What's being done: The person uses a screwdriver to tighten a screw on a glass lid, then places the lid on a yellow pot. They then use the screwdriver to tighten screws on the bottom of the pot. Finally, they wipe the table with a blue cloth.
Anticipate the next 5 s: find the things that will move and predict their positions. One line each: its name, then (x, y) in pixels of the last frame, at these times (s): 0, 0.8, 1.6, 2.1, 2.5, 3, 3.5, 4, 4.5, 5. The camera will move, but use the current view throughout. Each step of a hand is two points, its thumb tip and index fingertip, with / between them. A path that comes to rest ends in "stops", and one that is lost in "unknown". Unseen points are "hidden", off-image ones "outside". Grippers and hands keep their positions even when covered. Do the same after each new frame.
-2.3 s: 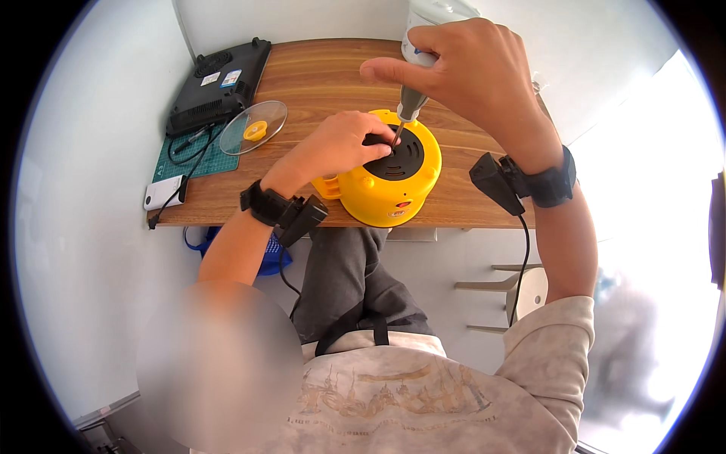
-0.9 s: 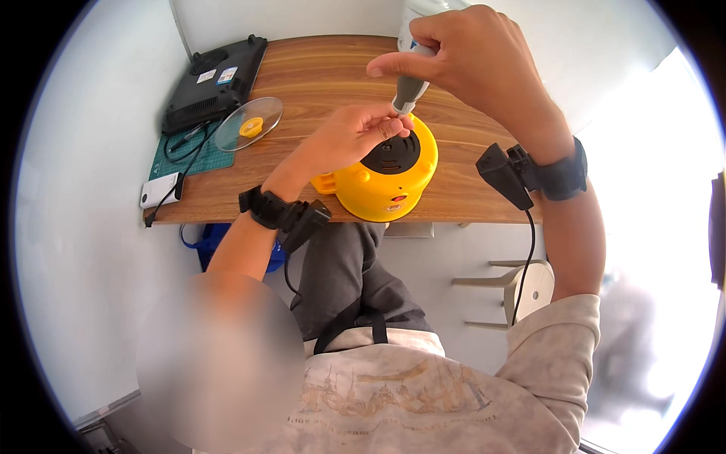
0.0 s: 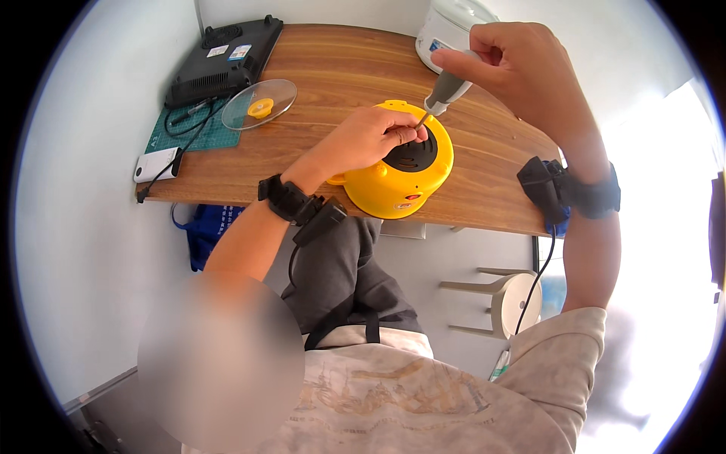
right hand: (443, 59)/(496, 70) (446, 63)/(488, 66) (426, 49)/(453, 47) (441, 63)/(470, 66) (452, 74)/(444, 56) (432, 62)/(452, 56) (476, 68)/(473, 48) (447, 60)/(454, 56) (450, 64)/(469, 59) (463, 74)/(444, 47)

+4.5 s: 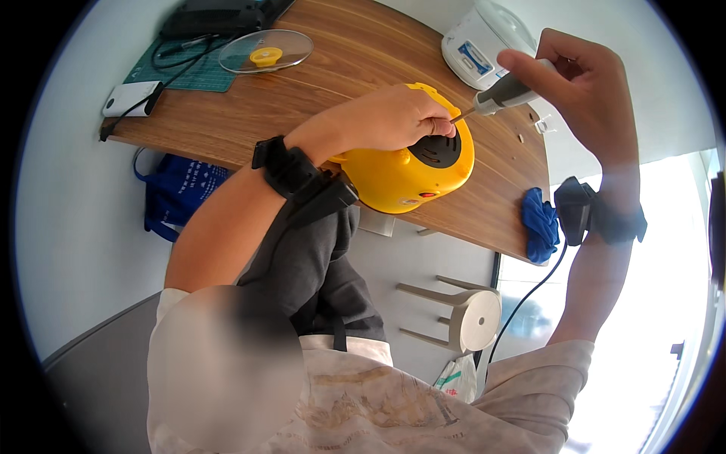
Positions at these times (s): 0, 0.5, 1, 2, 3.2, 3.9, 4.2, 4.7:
grey-handled screwdriver: (492, 99) (488, 90) (489, 95) (492, 89) (489, 90) (486, 83) (478, 90) (496, 82)
left hand: (447, 129)/(443, 126) (443, 126)/(441, 124) (441, 125)/(439, 125) (445, 132)/(439, 125) (444, 126)/(440, 123) (457, 112)/(458, 88) (516, 81)/(508, 55) (509, 67)/(515, 69)
right hand: (513, 67)/(527, 69) (534, 82)/(522, 48) (506, 63)/(521, 66) (528, 62)/(536, 65) (531, 66)/(531, 48) (500, 33)/(532, 66) (501, 31)/(520, 64) (526, 57)/(517, 48)

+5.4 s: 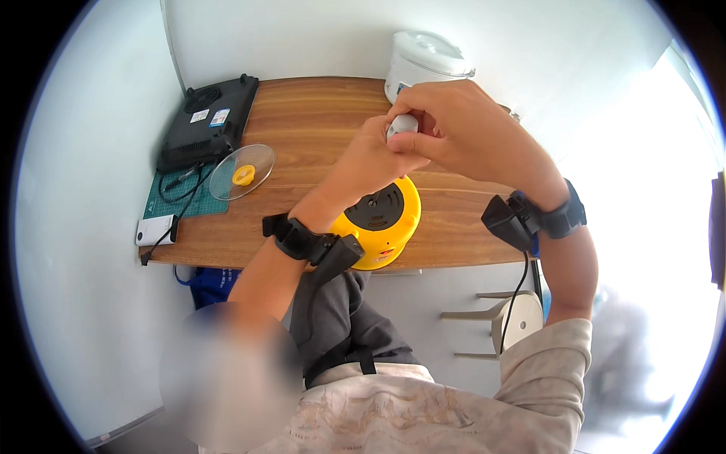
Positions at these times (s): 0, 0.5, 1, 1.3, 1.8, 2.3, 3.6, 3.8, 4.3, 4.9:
grey-handled screwdriver: (399, 132) (393, 127) (396, 124) (382, 131) (392, 142) (378, 135) (387, 145) (386, 146) (380, 146) (369, 157)
left hand: (428, 155)/(424, 135) (426, 153)/(419, 134) (426, 152)/(421, 136) (413, 148)/(410, 139) (423, 160)/(419, 154) (405, 155)/(398, 140) (413, 157)/(397, 167) (413, 158)/(397, 169) (408, 156)/(393, 168) (397, 165)/(384, 174)
right hand: (383, 136)/(404, 121) (388, 130)/(410, 120) (379, 120)/(417, 123) (387, 126)/(393, 112) (379, 126)/(421, 127) (383, 121)/(389, 116) (412, 137)/(390, 122) (406, 141)/(386, 122) (397, 139)/(386, 121) (364, 147)/(398, 131)

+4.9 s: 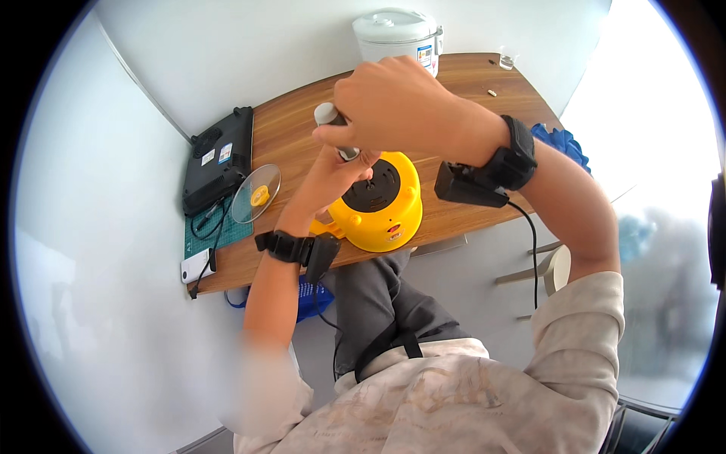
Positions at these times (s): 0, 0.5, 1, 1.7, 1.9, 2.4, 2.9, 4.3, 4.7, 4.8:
grey-handled screwdriver: (345, 148) (356, 143) (356, 143) (362, 145) (360, 146) (361, 142) (363, 171) (334, 132) (336, 137) (343, 131)
left hand: (376, 146)/(370, 157) (386, 184)/(376, 161) (383, 189)/(379, 161) (370, 181)/(377, 157) (370, 178)/(378, 156) (365, 180)/(375, 156) (362, 183)/(366, 168) (364, 180)/(363, 166) (378, 178)/(370, 153) (381, 178)/(370, 152)
right hand: (329, 141)/(361, 116) (347, 122)/(341, 113) (331, 123)/(359, 108) (333, 122)/(369, 109) (322, 124)/(337, 107) (327, 112)/(349, 103) (327, 138)/(323, 116) (332, 141)/(328, 121) (326, 151)/(326, 118) (324, 143)/(335, 114)

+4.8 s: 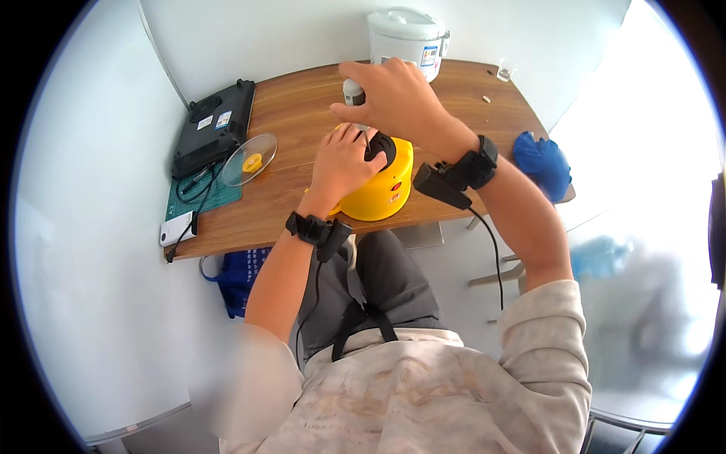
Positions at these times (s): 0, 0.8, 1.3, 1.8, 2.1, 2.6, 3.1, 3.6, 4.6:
grey-handled screwdriver: (356, 100) (407, 117) (432, 120) (427, 120) (426, 118) (414, 112) (361, 108) (373, 105) (466, 129)
left hand: (378, 156)/(370, 132) (391, 153)/(381, 135) (373, 158)/(379, 149) (357, 151)/(369, 142) (356, 150)/(370, 146) (356, 151)/(370, 153) (357, 152)/(366, 152) (357, 151)/(368, 150) (317, 161)/(317, 158)
right hand: (337, 107)/(351, 84) (403, 106)/(424, 102) (437, 104)/(443, 105) (435, 104)/(439, 105) (434, 103)/(439, 102) (417, 102)/(427, 91) (361, 117)/(355, 95) (373, 114)/(374, 90) (482, 143)/(483, 141)

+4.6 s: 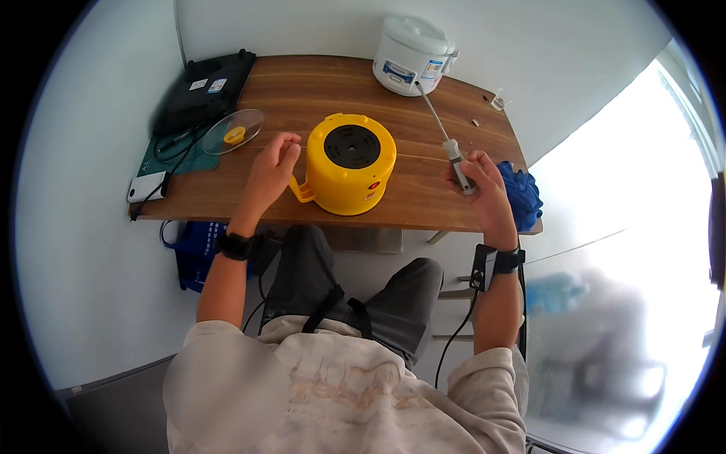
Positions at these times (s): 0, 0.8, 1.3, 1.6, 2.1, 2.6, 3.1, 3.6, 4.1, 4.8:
grey-handled screwdriver: (450, 148) (414, 161) (431, 156) (418, 137) (383, 112) (351, 80) (323, 63) (333, 94) (352, 138) (351, 149)
yellow electric pot: (349, 166) (341, 186) (343, 151) (338, 111) (327, 114) (308, 86) (287, 75) (273, 73) (274, 62) (274, 62)
glass lid with yellow knob: (234, 133) (234, 133) (234, 133) (234, 133) (234, 133) (234, 133) (234, 133) (234, 133) (234, 133) (237, 155)
left hand: (297, 147)/(298, 144) (295, 226)/(293, 214) (292, 173)/(290, 175) (279, 126)/(286, 139) (265, 120)/(281, 134) (260, 95)/(271, 104) (247, 89)/(256, 95) (240, 98)/(250, 99) (201, 123)/(209, 132) (216, 177)/(220, 184)
right hand: (463, 164)/(465, 162) (400, 170)/(392, 169) (422, 163)/(413, 154) (406, 143)/(404, 128) (376, 116)/(378, 110) (346, 84)/(346, 81) (319, 67)/(319, 65) (325, 97)/(330, 95) (353, 143)/(357, 137) (349, 160)/(357, 148)

